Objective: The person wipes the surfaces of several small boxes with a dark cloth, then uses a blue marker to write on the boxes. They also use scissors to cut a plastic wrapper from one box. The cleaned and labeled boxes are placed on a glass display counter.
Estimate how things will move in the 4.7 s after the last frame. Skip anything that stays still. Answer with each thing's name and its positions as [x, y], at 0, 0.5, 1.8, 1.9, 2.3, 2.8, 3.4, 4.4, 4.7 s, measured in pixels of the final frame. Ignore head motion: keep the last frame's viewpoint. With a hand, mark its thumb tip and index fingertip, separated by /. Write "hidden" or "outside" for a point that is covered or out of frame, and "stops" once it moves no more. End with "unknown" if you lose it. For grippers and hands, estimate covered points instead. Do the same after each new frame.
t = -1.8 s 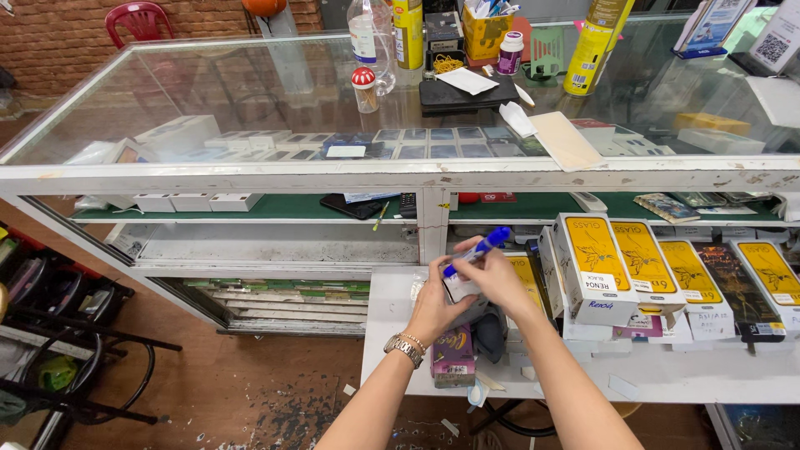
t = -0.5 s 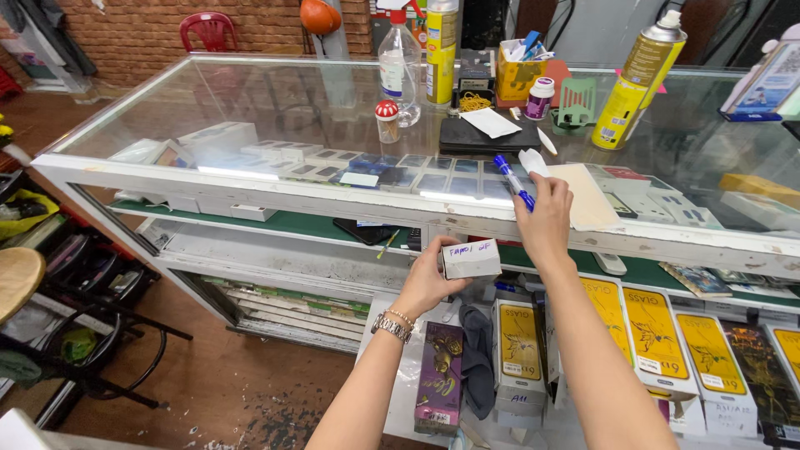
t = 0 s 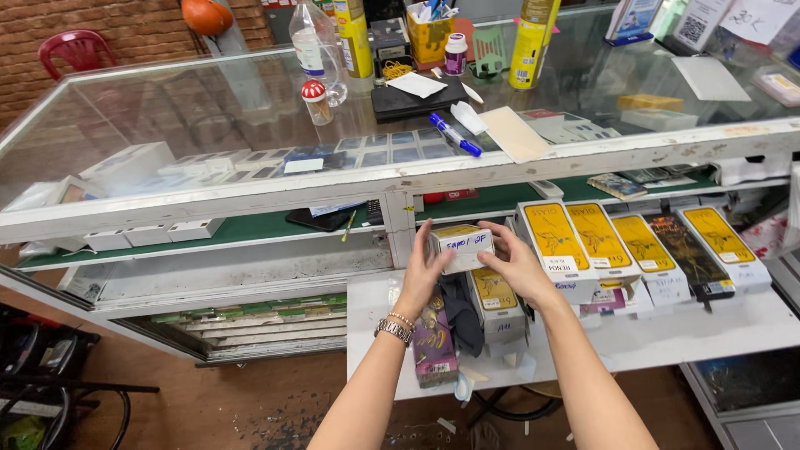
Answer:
yellow and white box: [464, 247] [467, 268] [492, 270] stops
purple box: [434, 342] [434, 342] [428, 331] [429, 329] [423, 312] [386, 283] [378, 277] [386, 286] [390, 299]
dark gray cloth: [462, 318] [462, 318] [462, 318] [462, 318] [462, 318] [443, 290] [432, 289] [448, 337] [448, 337]
left hand: [451, 251]/[429, 220] [451, 268]/[440, 260] [411, 322]/[421, 327] [413, 320]/[418, 324] [406, 308]/[407, 314] [381, 297]/[386, 294] [375, 293]/[368, 281] [364, 283]/[390, 285] [374, 286]/[401, 287]
right hand: [478, 256]/[479, 225] [507, 278]/[506, 258] [435, 321]/[436, 339] [438, 314]/[441, 332] [446, 283]/[438, 296] [466, 318]/[468, 286] [452, 268]/[451, 267] [422, 297]/[427, 259] [400, 291]/[392, 247]

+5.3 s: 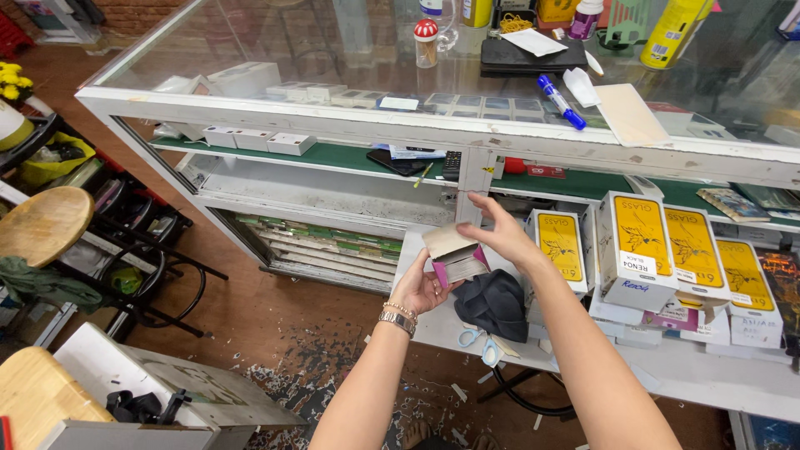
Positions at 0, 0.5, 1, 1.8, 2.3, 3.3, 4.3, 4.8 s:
purple box: [455, 255] [421, 270] [454, 287] [449, 283] [419, 262] [453, 235] [419, 265] [420, 267]
dark gray cloth: [492, 305] [480, 305] [447, 262] [488, 261] [444, 273] [466, 270] [499, 288] [499, 288]
left hand: [425, 243]/[454, 267] [409, 276]/[415, 276] [440, 276]/[440, 271] [428, 272]/[443, 280] [407, 252]/[428, 258] [452, 256]/[426, 240] [426, 272]/[399, 268] [478, 295]/[456, 234]
right hand: [465, 227]/[473, 197] [496, 304]/[491, 282] [445, 263]/[443, 235] [502, 233]/[502, 240] [438, 244]/[434, 221] [490, 255]/[474, 246] [520, 249]/[519, 246] [506, 249]/[509, 249]

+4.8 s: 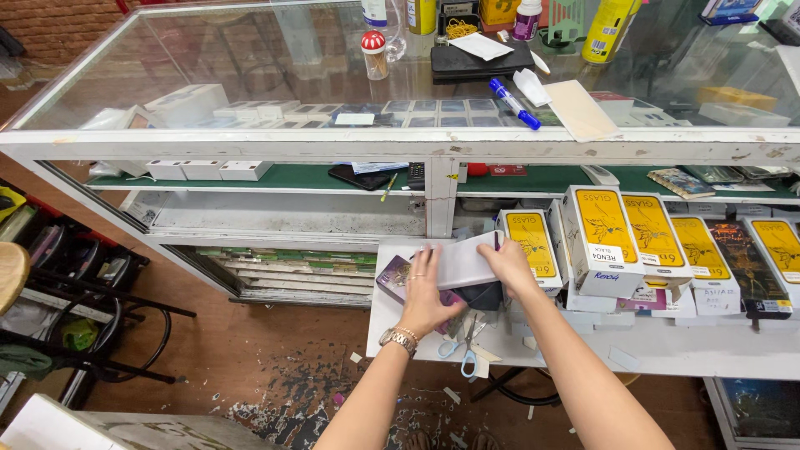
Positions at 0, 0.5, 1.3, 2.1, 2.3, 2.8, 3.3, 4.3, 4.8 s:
dark gray cloth: [481, 295] [464, 274] [409, 231] [398, 231] [435, 246] [464, 251] [460, 269] [460, 269] [450, 252]
stack of white packets: [465, 261] [425, 286] [431, 292] [420, 296] [423, 292] [415, 287] [422, 284] [449, 271] [416, 280]
left hand: [458, 299]/[429, 242] [430, 290]/[431, 276] [441, 293]/[434, 276] [433, 285]/[428, 270] [434, 295]/[420, 270] [419, 287]/[423, 277] [411, 270]/[414, 265] [422, 254]/[406, 247] [414, 262]/[414, 252]
right hand: [480, 249]/[483, 248] [468, 280]/[470, 277] [421, 252]/[431, 235] [428, 246]/[434, 228] [441, 240]/[449, 230] [463, 242]/[482, 226] [442, 278]/[434, 272] [455, 261]/[461, 253] [466, 296]/[485, 271]

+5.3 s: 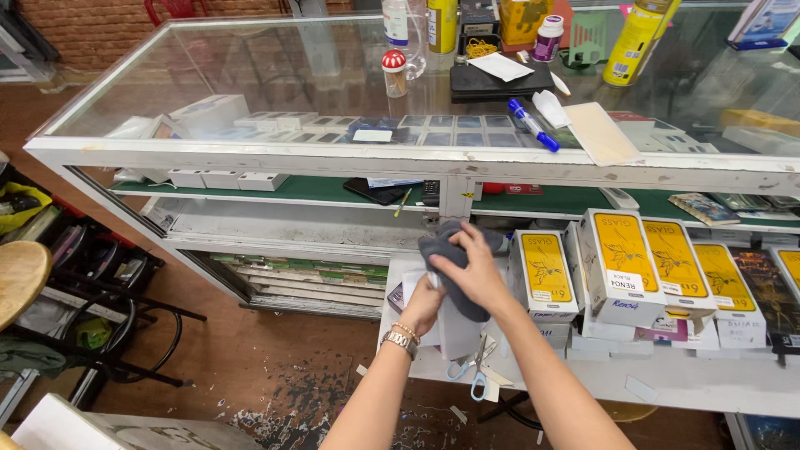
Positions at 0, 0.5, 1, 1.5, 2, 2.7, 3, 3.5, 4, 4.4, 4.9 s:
dark gray cloth: [455, 262] [459, 275] [461, 290] [466, 287] [495, 274] [468, 289] [457, 278] [475, 290] [477, 257] [485, 253] [489, 269]
stack of white packets: [455, 323] [452, 327] [454, 331] [459, 339] [454, 310] [449, 310] [452, 318] [440, 296] [458, 283] [449, 288] [438, 277]
left hand: [453, 283]/[457, 270] [458, 295]/[462, 276] [459, 288]/[459, 270] [462, 291]/[465, 269] [455, 289]/[454, 271] [443, 273]/[465, 275] [444, 283]/[459, 281] [438, 268]/[447, 259] [457, 302]/[456, 263] [456, 297]/[454, 266] [445, 280]/[427, 250]
right hand: [437, 259]/[455, 240] [447, 259]/[467, 242] [454, 261]/[468, 250] [451, 268]/[479, 247] [487, 252]/[511, 238] [458, 280]/[484, 262] [453, 270]/[473, 247] [472, 273]/[477, 257] [472, 240]/[487, 230] [483, 240]/[502, 226] [451, 284]/[448, 264]

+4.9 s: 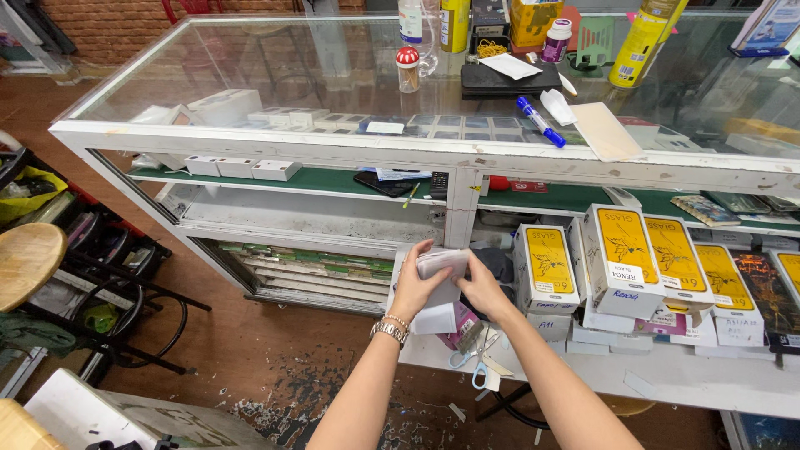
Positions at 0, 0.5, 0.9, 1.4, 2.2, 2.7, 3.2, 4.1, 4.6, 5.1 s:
dark gray cloth: [492, 265] [487, 275] [482, 269] [470, 271] [473, 279] [493, 283] [493, 283] [493, 283] [475, 287] [464, 240]
stack of white packets: [442, 271] [437, 285] [433, 269] [448, 259] [443, 262] [507, 260] [542, 255] [550, 266] stops
stack of white packets: [435, 318] [435, 318] [435, 318] [435, 318] [435, 318] [435, 318] [435, 318] [436, 262] [410, 233] [431, 228]
left hand: [449, 273]/[433, 244] [441, 284]/[432, 269] [441, 280]/[433, 270] [443, 277]/[445, 259] [436, 273]/[432, 263] [494, 259]/[491, 251] [524, 267]/[504, 254] [440, 302]/[435, 295] [433, 278]/[428, 258] [438, 288]/[438, 268]
right hand: [454, 279]/[453, 259] [477, 295]/[473, 281] [483, 266]/[502, 257] [481, 236]/[485, 227] [483, 243]/[489, 235] [517, 270]/[528, 248] [540, 279]/[539, 262] [458, 295]/[471, 279] [474, 283]/[477, 272] [462, 249]/[469, 235]

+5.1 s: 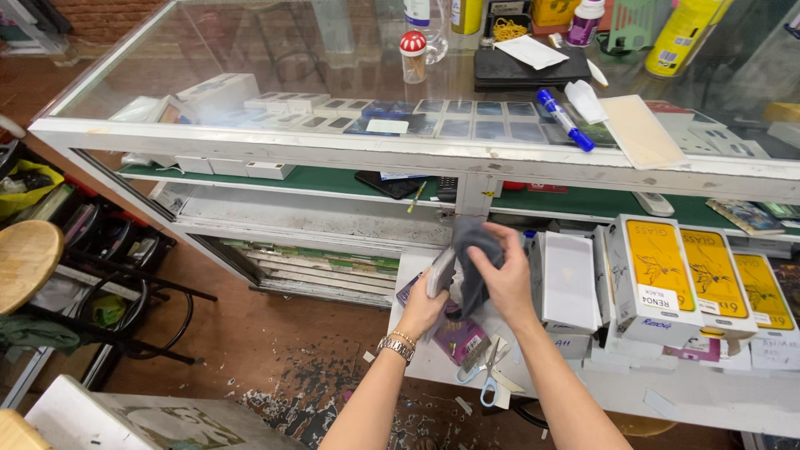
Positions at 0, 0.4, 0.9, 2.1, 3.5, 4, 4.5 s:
dark gray cloth: [475, 256] [481, 258] [502, 274] [492, 280] [462, 280] [466, 280] [469, 276]
stack of white packets: [440, 278] [450, 274] [436, 300] [450, 305] [438, 288] [440, 291] [428, 292]
left hand: [446, 291]/[446, 269] [451, 283]/[451, 260] [442, 258]/[436, 252] [453, 311]/[448, 296] [438, 282]/[433, 272] [435, 289]/[431, 273] [434, 282]/[431, 268]
right hand: [472, 256]/[480, 240] [475, 245]/[481, 237] [452, 296]/[460, 253] [485, 293]/[485, 282] [457, 273]/[454, 255] [459, 256]/[461, 245] [467, 280]/[469, 251]

